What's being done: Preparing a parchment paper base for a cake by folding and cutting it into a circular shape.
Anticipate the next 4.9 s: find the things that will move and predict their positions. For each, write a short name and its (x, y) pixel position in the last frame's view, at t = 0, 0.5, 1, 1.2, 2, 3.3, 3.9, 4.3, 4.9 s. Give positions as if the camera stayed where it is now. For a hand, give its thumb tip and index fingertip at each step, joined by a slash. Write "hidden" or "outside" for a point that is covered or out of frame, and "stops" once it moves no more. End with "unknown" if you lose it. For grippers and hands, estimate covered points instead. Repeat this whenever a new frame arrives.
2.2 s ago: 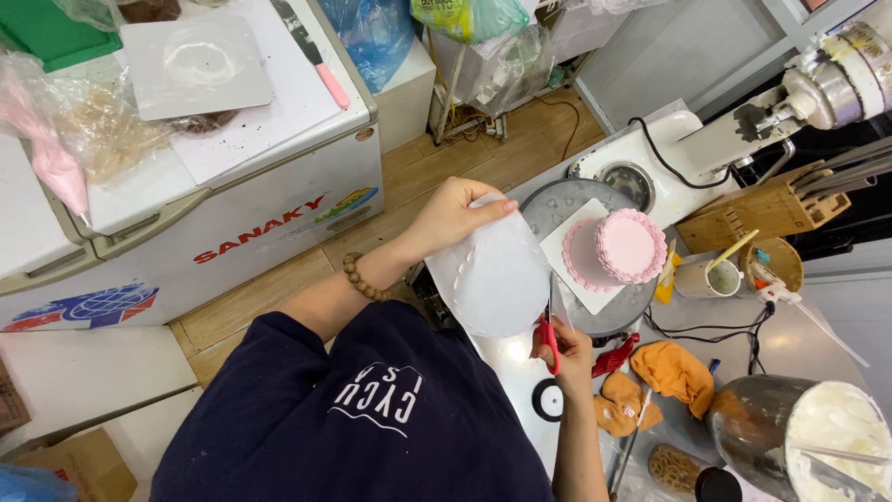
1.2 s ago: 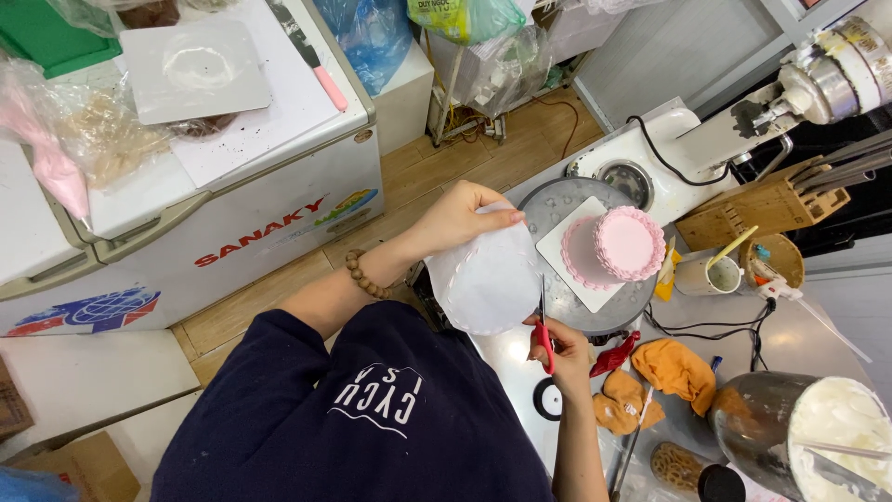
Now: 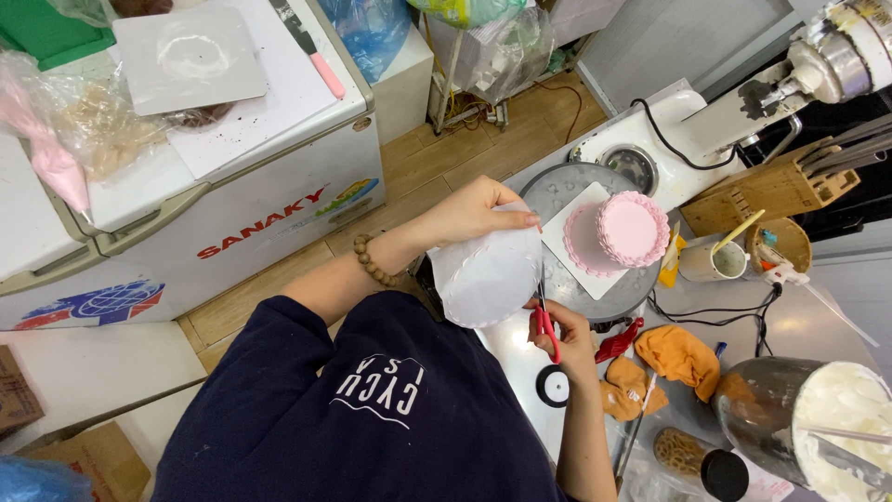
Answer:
white parchment paper: (489, 275) (487, 261) (494, 263) (494, 266) (496, 263) (535, 200) (541, 196) (536, 195) (546, 216)
red-handled scissors: (542, 314) (537, 310) (543, 304) (545, 303) (603, 306) (581, 272) (549, 270) (550, 273) (560, 287)
left hand: (533, 221)/(534, 231) (531, 216)/(535, 226) (531, 211)/(537, 223) (528, 210)/(533, 221) (555, 223)/(552, 234) (527, 217)/(522, 173) (529, 219)/(522, 174) (526, 215)/(519, 166) (504, 228)/(522, 192)
right hand: (535, 341)/(528, 307) (532, 341)/(518, 300) (536, 332)/(526, 297) (539, 332)/(530, 298) (585, 342)/(570, 293) (561, 279)/(570, 264) (529, 290)/(533, 256) (525, 286)/(535, 258) (549, 316)/(545, 273)

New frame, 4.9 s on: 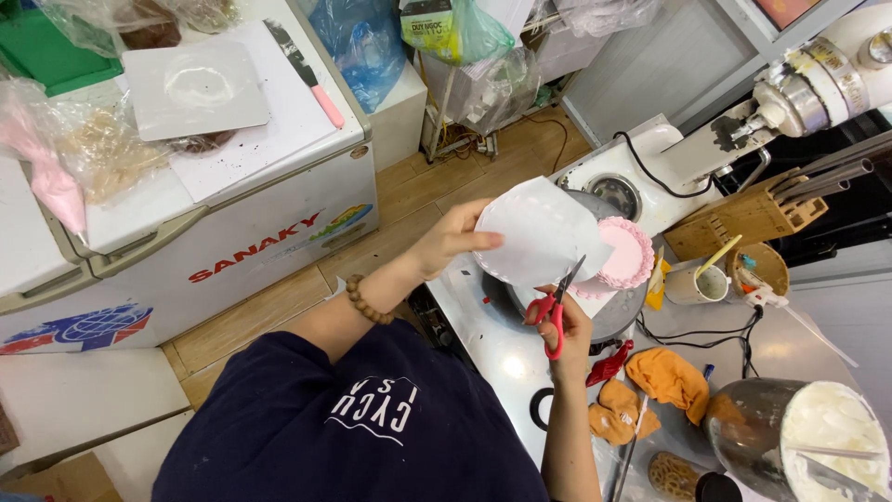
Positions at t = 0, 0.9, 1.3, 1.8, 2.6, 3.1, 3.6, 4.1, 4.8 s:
white parchment paper: (541, 234) (546, 237) (540, 244) (536, 255) (530, 263) (527, 272) (524, 270) (541, 255) (535, 258)
red-handled scissors: (555, 303) (559, 308) (552, 316) (553, 317) (554, 317) (549, 322) (553, 320) stops
left hand: (502, 245)/(517, 212) (522, 262)/(528, 209) (516, 266)/(530, 209) (510, 274)/(530, 217) (509, 279)/(540, 225) (514, 267)/(536, 201) (500, 272)/(531, 210) (490, 268)/(517, 224) (521, 268)/(517, 211)
right hand: (545, 330)/(540, 290) (549, 336)/(543, 302) (544, 343)/(534, 303) (554, 347)/(534, 312) (547, 347)/(534, 320) (551, 356)/(531, 325) (545, 348)/(535, 325) (542, 331)/(541, 315) (546, 344)/(540, 315)

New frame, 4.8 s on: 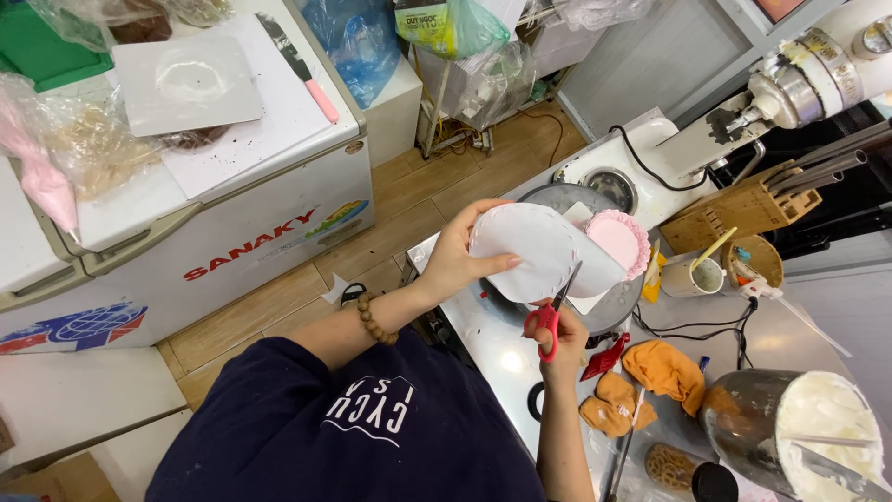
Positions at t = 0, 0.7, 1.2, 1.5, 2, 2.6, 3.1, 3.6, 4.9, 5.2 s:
white parchment paper: (530, 252) (521, 254) (518, 255) (514, 252) (504, 254) (486, 256) (485, 278) (471, 281) (489, 288) (500, 290)
red-handled scissors: (552, 310) (547, 312) (543, 309) (543, 309) (536, 302) (530, 300) (546, 303) (557, 295) (491, 335) (491, 335)
left hand: (516, 262)/(512, 205) (509, 261)/(515, 201) (505, 260)/(515, 197) (502, 256)/(515, 194) (493, 258)/(510, 202) (485, 263)/(509, 202) (476, 282)/(507, 206) (458, 294)/(502, 217) (485, 302)/(527, 234) (492, 299)/(529, 240)
right hand: (542, 339)/(536, 310) (539, 337)/(531, 307) (540, 338)/(528, 319) (536, 331)/(525, 306) (531, 324)/(519, 303) (529, 312)/(501, 295) (571, 342)/(527, 290) (563, 336)/(544, 265) (497, 326)/(507, 309) (516, 301)/(537, 263)

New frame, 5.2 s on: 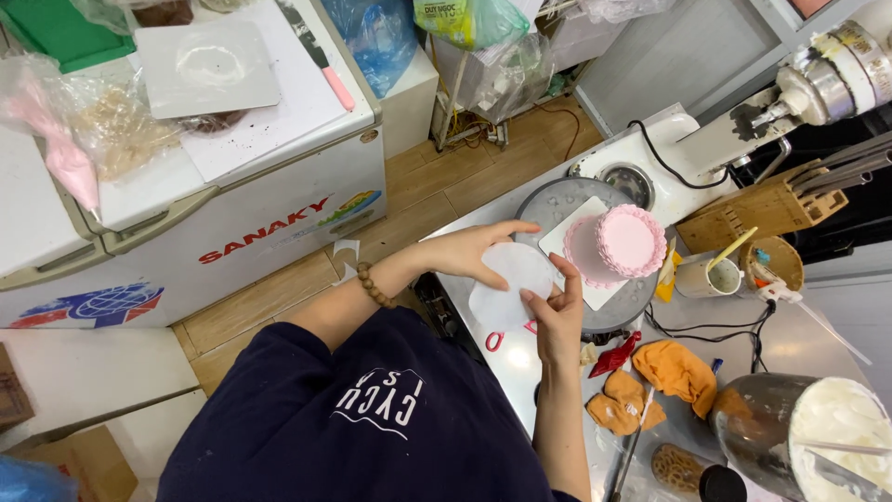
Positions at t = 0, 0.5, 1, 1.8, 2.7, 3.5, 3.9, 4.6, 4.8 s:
white parchment paper: (511, 283) (528, 267) (528, 276) (468, 306) (512, 312) (496, 283) (489, 292) (478, 298) (484, 302)
red-handled scissors: (507, 328) (507, 328) (507, 328) (507, 328) (507, 328) (503, 315) (510, 321) (525, 315) (526, 332)
left hand: (503, 292)/(542, 233) (503, 256)/(510, 210) (494, 261)/(507, 222) (456, 331)/(450, 279) (517, 318)/(541, 258) (501, 270)/(508, 224) (500, 280)/(505, 230) (489, 282)/(503, 233) (494, 284)/(507, 234)
right hand: (527, 295)/(550, 257) (538, 281)/(577, 256) (539, 290)/(579, 264) (480, 323)/(518, 311) (562, 307)/(583, 280) (494, 332)/(527, 303) (503, 331)/(519, 316) (525, 336)/(522, 308) (523, 351)/(521, 315)

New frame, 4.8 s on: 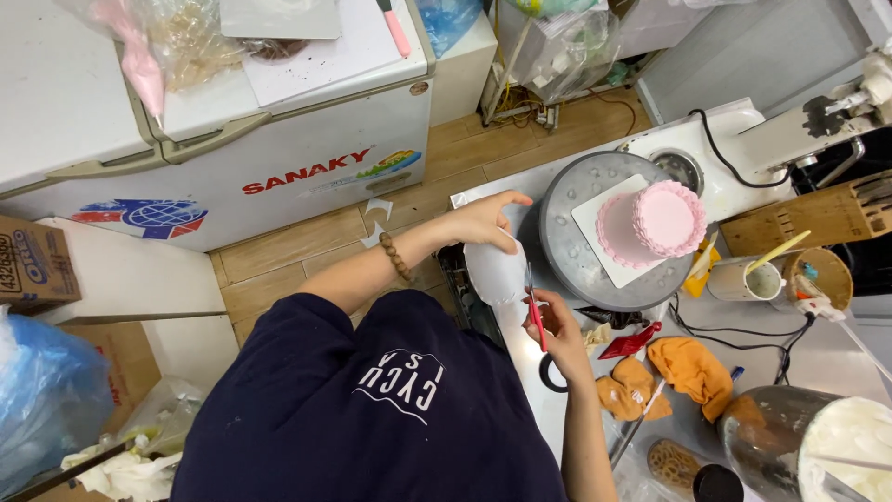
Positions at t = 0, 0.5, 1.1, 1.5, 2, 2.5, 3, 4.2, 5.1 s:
white parchment paper: (496, 269) (503, 271) (499, 273) (497, 275) (495, 279) (492, 279) (507, 257) (547, 233) (587, 267)
left hand: (509, 252)/(531, 206) (515, 255)/(539, 209) (515, 259)/(541, 212) (514, 264)/(542, 216) (512, 268)/(544, 221) (509, 271)/(543, 223) (518, 242)/(540, 193) (543, 205)/(535, 175) (554, 251)/(566, 191)
right hand: (527, 325)/(532, 291) (526, 324)/(531, 291) (525, 325)/(529, 291) (526, 324)/(527, 292) (525, 326)/(526, 291) (523, 325)/(523, 292) (515, 321)/(524, 294) (561, 265)/(594, 234) (600, 285)/(653, 258)

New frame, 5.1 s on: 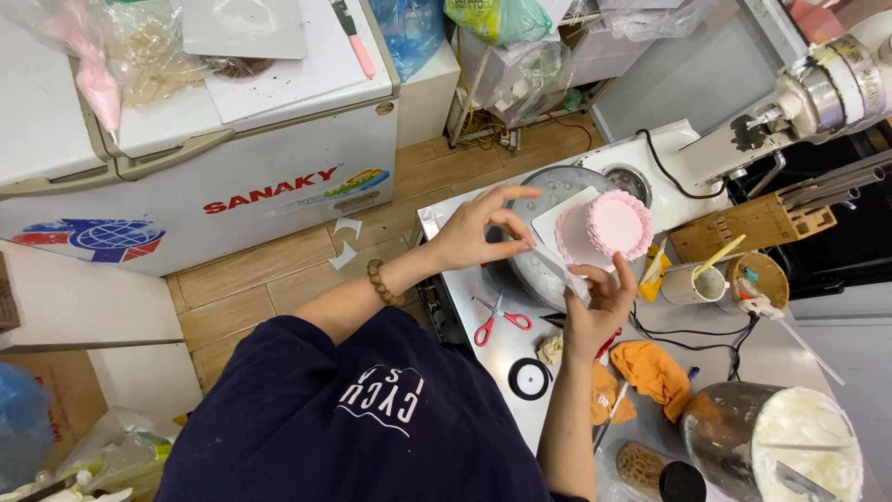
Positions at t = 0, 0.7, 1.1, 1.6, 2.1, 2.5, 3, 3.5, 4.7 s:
white parchment paper: (556, 265) (541, 261) (550, 267) (552, 279) (537, 274) (514, 296) (469, 280) (462, 281) (461, 292)
yellow piping bag: (652, 273) (652, 273) (652, 273) (652, 273) (652, 273) (652, 273) (652, 273) (654, 239) (662, 255)
left hand: (526, 249)/(534, 194) (527, 245)/(526, 175) (521, 258)/(537, 218) (532, 258)/(539, 210) (521, 281)/(537, 237) (499, 297)/(518, 251) (468, 293)/(480, 255) (466, 296)/(474, 259) (464, 301)/(474, 266)
right hand: (569, 283)/(616, 255) (564, 284)/(635, 253) (570, 284)/(636, 254) (560, 282)/(622, 253) (538, 292)/(604, 251) (517, 299)/(575, 259) (669, 293)/(684, 288) (639, 246)/(671, 241) (667, 284)/(672, 285)

